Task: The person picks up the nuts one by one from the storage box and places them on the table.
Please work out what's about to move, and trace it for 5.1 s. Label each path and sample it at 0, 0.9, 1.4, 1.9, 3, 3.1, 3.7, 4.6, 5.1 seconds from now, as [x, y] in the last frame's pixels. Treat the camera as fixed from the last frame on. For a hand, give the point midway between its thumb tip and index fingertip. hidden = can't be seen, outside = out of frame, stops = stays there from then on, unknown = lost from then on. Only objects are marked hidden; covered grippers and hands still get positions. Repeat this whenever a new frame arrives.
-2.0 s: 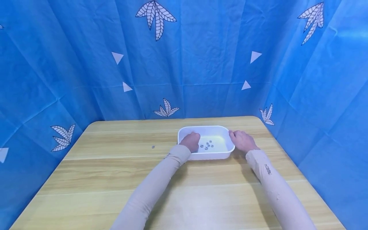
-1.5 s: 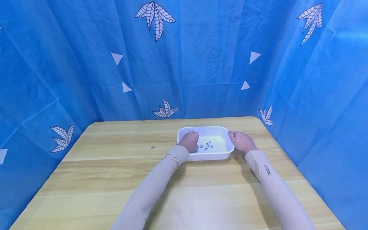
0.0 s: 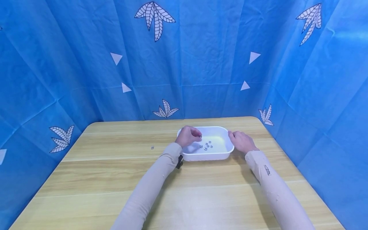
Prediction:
small silver hex nut: [201, 137] [201, 134] [201, 133] [198, 132] [184, 131] [181, 131] [171, 134] [157, 138] [156, 141]
left hand: [199, 138] [200, 135] [200, 134] [197, 132] [181, 130] [179, 131] [168, 134] [155, 138] [154, 141]

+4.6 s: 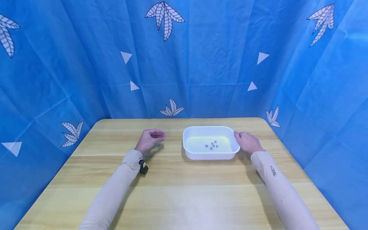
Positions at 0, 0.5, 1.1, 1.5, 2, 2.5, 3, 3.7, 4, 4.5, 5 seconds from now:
small silver hex nut: [164, 136] [163, 139] [164, 143] [164, 143] [164, 143] hidden hidden [164, 145] stops
left hand: [161, 137] [160, 139] [162, 143] [163, 144] [162, 145] [163, 144] [162, 145] [164, 128] [173, 126] [189, 129] [198, 137]

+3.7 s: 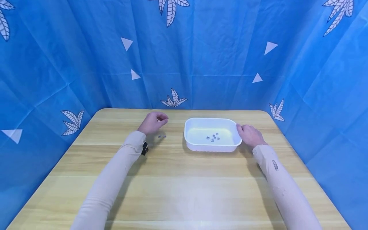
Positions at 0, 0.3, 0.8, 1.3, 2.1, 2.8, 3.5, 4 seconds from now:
left hand: [165, 120] [175, 119] [191, 122] [200, 130] [204, 135] [207, 138] stops

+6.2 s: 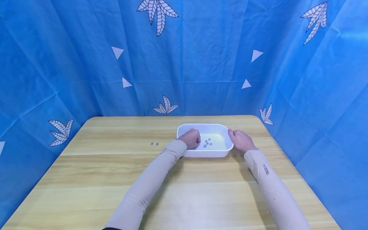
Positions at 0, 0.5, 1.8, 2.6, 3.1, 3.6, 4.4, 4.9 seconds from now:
left hand: [197, 144] [195, 145] [195, 144] [193, 144] [193, 143] [195, 141] [198, 136] [197, 134]

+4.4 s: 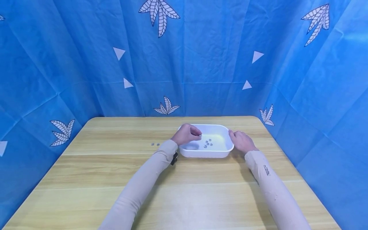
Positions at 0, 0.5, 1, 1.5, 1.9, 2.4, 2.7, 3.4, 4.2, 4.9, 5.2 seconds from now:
small silver hex nut: [200, 136] [199, 134] [195, 133] [190, 130] [184, 129] [175, 130] [171, 131] [163, 138] [164, 142] stops
left hand: [199, 137] [197, 135] [194, 133] [188, 130] [182, 129] [174, 131] [169, 132] [161, 138] [162, 143] stops

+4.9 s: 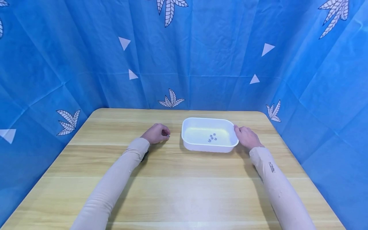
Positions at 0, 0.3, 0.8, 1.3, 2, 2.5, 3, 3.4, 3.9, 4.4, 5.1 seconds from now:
left hand: [167, 137] [167, 137] [164, 126] [176, 116] [195, 121] [204, 127] [208, 131] [209, 136] [209, 139] stops

